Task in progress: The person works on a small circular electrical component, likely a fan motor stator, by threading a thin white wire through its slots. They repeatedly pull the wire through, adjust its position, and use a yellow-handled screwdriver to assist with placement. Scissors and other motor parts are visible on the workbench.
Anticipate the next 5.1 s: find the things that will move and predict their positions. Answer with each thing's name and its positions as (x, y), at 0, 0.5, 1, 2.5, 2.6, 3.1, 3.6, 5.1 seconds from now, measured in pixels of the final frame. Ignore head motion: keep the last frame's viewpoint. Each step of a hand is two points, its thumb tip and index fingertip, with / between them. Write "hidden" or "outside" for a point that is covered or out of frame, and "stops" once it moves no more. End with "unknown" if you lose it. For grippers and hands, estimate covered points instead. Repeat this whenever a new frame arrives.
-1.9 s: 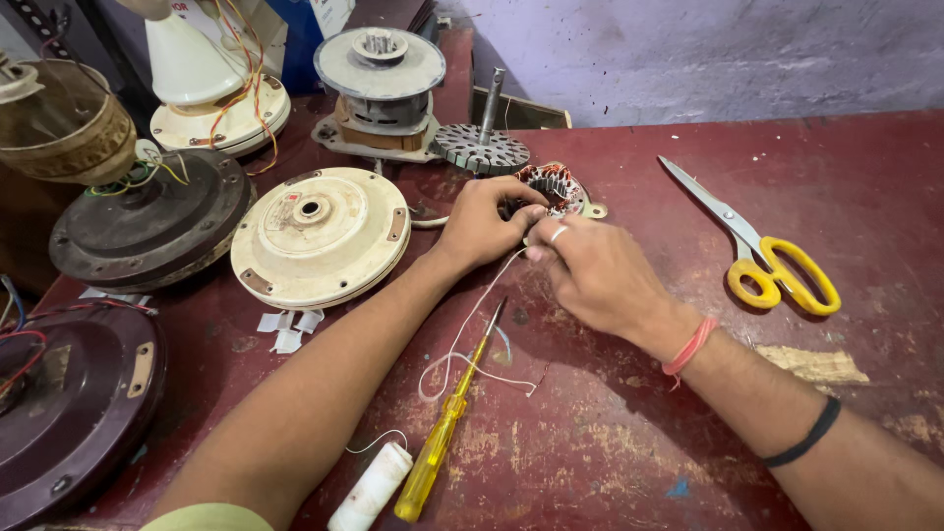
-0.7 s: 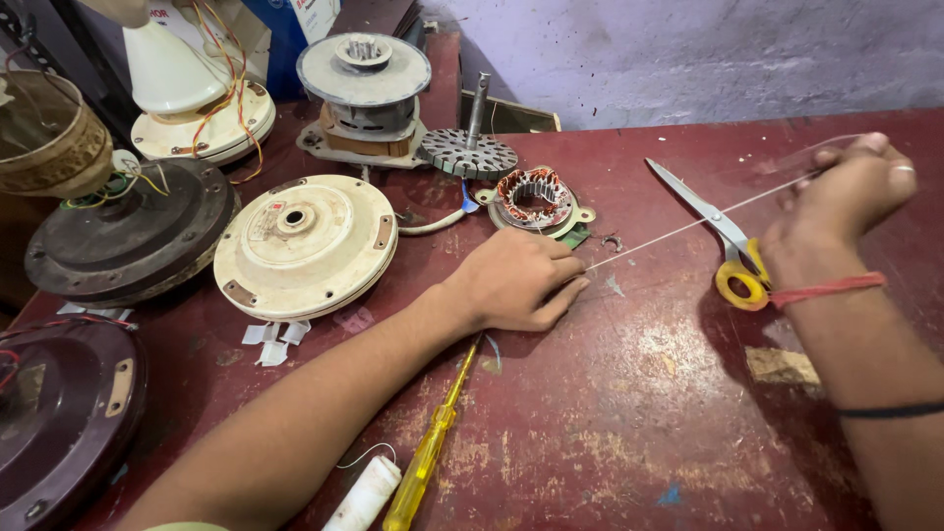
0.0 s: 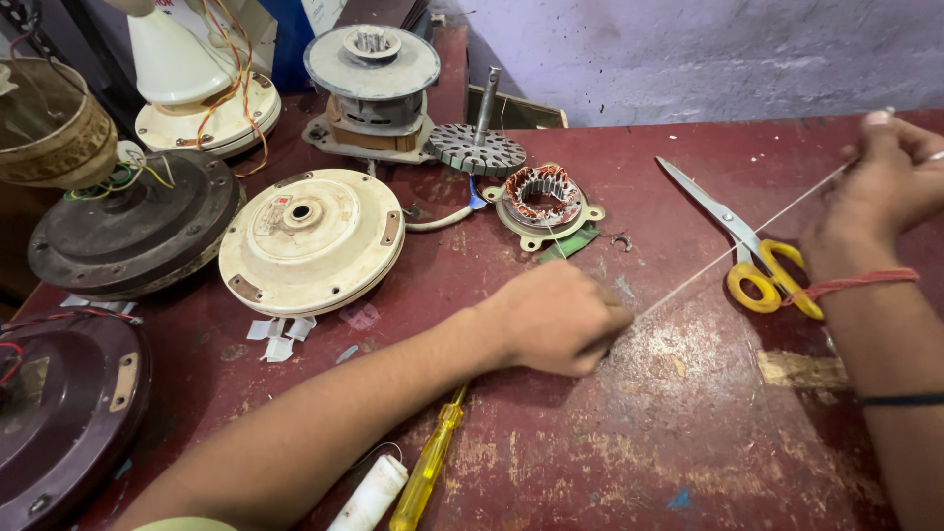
thin white thread: (711, 263) (659, 223) (581, 238) (597, 347) (597, 347) (597, 348) (598, 347) (591, 340)
left hand: (599, 338)/(595, 330) (638, 290)/(638, 273) (576, 238)/(564, 258) (589, 227)/(575, 225) (588, 226)/(573, 226) (585, 230)/(578, 227) (569, 199)/(571, 210) (543, 218)/(560, 200)
right hand: (878, 112)/(885, 122) (709, 142)/(707, 141) (592, 223)/(597, 231) (593, 231)/(606, 182) (591, 235)/(609, 180) (589, 242)/(602, 184) (579, 232)/(573, 215) (587, 222)/(588, 220)

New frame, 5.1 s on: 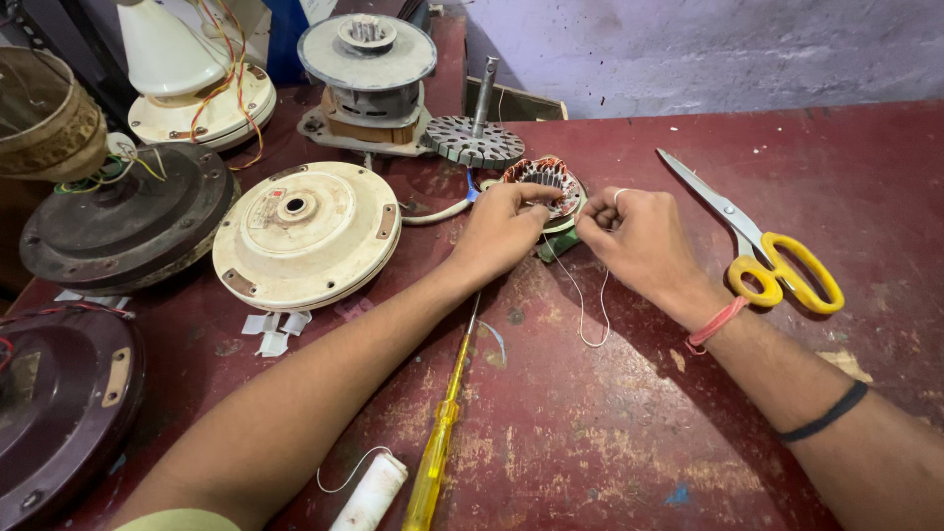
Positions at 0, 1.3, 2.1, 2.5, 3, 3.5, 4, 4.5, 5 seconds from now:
thin white thread: (587, 336) (558, 291) (567, 228) (591, 221) (501, 241) (546, 363) (585, 291) (599, 186) (561, 212)
left hand: (538, 212)/(556, 194) (516, 171)/(512, 175) (558, 200)/(555, 194) (601, 236)/(587, 155) (525, 133)/(533, 118) (596, 321)/(548, 340) (628, 448)/(590, 441) (612, 333)/(569, 324) (557, 180)/(555, 168)
right hand: (583, 216)/(584, 214) (575, 222)/(573, 219) (572, 221)/(564, 232) (588, 203)/(612, 210) (561, 247)/(621, 269) outside/(537, 516) (604, 203)/(609, 223) (646, 181)/(632, 189) (578, 231)/(588, 245)

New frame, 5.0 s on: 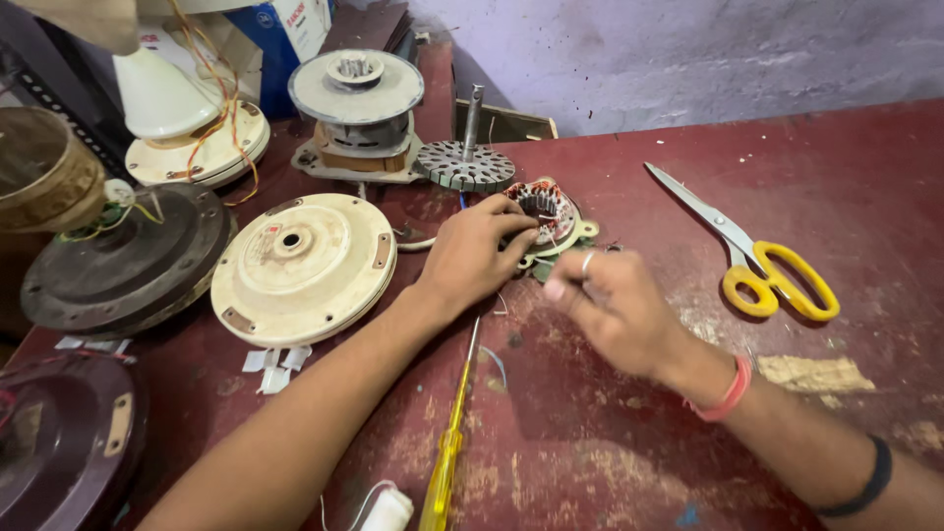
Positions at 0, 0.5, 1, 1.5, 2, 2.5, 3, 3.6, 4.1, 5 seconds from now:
thin white thread: (537, 268) (547, 246) (541, 229) (543, 239) (537, 264) (542, 270) (582, 323) (704, 332) (641, 323) (537, 317)
left hand: (535, 236)/(533, 224) (545, 214)/(537, 208) (524, 197)/(522, 190) (525, 195)/(524, 190) (517, 200)/(522, 192) (519, 211)/(522, 202) (555, 296)/(572, 279) (568, 326)/(573, 310) (588, 405)/(612, 350) (504, 265)/(511, 251)
right hand: (552, 286)/(562, 296) (541, 293)/(555, 294) (526, 264)/(535, 266) (539, 270)/(550, 280) (551, 279)/(555, 295) (548, 297)/(550, 313) (605, 356)/(593, 358) (913, 354)/(939, 347) (765, 228)/(751, 221) (562, 254)/(564, 257)

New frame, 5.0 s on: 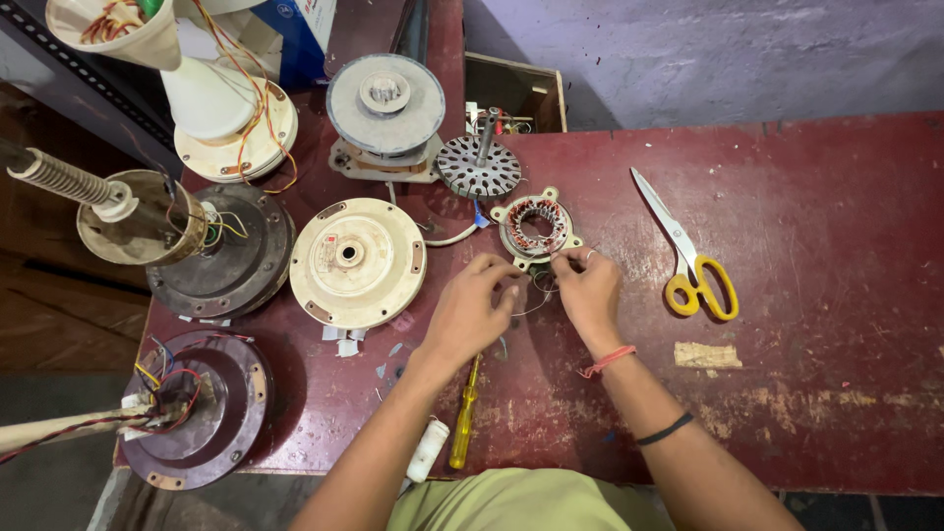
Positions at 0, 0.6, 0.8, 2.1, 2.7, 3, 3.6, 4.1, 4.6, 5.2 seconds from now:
thin white thread: (537, 305) (530, 304) (531, 305) (547, 293) (555, 270) (539, 293) (564, 349) (592, 304) (584, 297) (570, 291)
left hand: (513, 291)/(518, 276) (531, 247)/(536, 231) (532, 245)/(538, 233) (514, 228)/(513, 228) (546, 293)/(544, 277) (548, 334)/(544, 337) (550, 294)/(558, 296) (608, 344)/(612, 352) (531, 283)/(530, 269) (544, 244)/(545, 237)
right hand: (558, 258)/(560, 256) (560, 254)/(560, 254) (560, 255)/(560, 254) (573, 262)/(559, 259) (559, 267)/(550, 273) (578, 287)/(573, 293) (581, 440)/(581, 434) (626, 325)/(611, 316) (599, 320)/(587, 318) (572, 327)/(564, 338)

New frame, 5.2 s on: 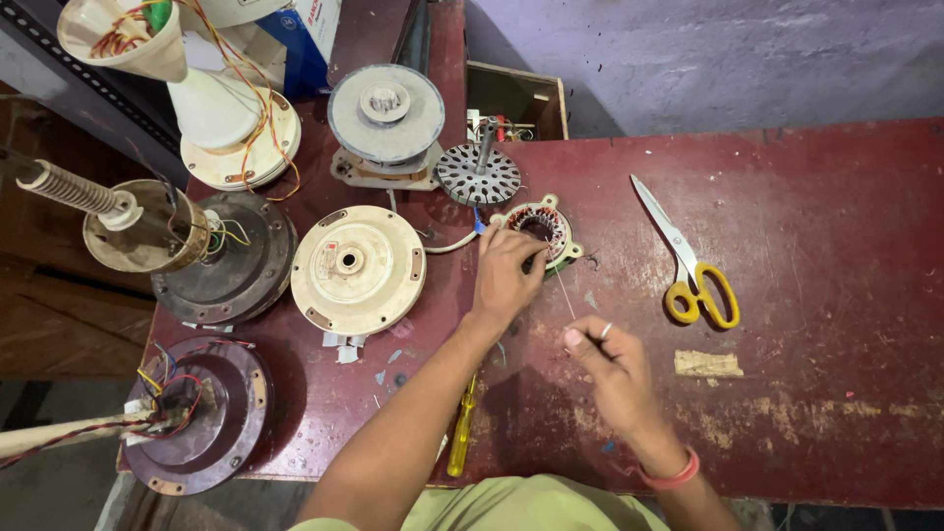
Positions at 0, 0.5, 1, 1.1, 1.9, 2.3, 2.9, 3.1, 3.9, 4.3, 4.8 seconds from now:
thin white thread: (568, 301) (570, 310) (560, 283) (558, 277) (551, 271) (552, 271) (594, 293) (616, 314) (628, 376) (631, 381) (590, 366)
left hand: (542, 253)/(543, 246) (543, 252)/(544, 246) (535, 249)/(543, 236) (533, 251)/(543, 238) (539, 253)/(546, 248) (540, 255)/(542, 250) (542, 252)/(548, 233) (569, 297)/(584, 275) (573, 388)/(578, 377) (575, 423)/(584, 410) (582, 446)/(597, 424)
right hand: (570, 337)/(562, 348) (569, 347)/(566, 365) (566, 299)/(578, 302) (561, 292)/(568, 294) (560, 269)/(555, 285) (554, 275)/(548, 293) (620, 316)/(629, 311) (654, 339)/(658, 334) (732, 385)/(744, 378) (709, 327)/(697, 319) (572, 282)/(574, 265)

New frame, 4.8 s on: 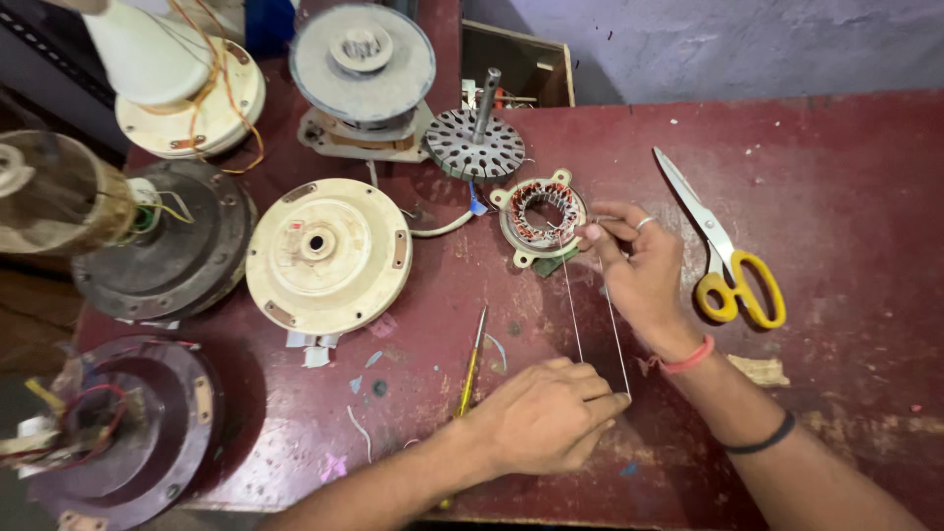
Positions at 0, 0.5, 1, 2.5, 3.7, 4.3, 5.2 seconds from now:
thin white thread: (614, 332) (614, 362) (450, 251) (555, 228) (555, 215) (556, 226) (563, 225)
left hand: (606, 432)/(625, 404) (597, 451)/(615, 427) (578, 314)/(555, 314) (535, 223)/(554, 202) (541, 214)/(543, 189) (532, 207)/(551, 162) (540, 199)/(554, 168)
right hand: (590, 229)/(591, 210) (603, 236)/(610, 232) (583, 221)/(586, 210) (575, 230)/(570, 215) (574, 241)/(572, 223) stops

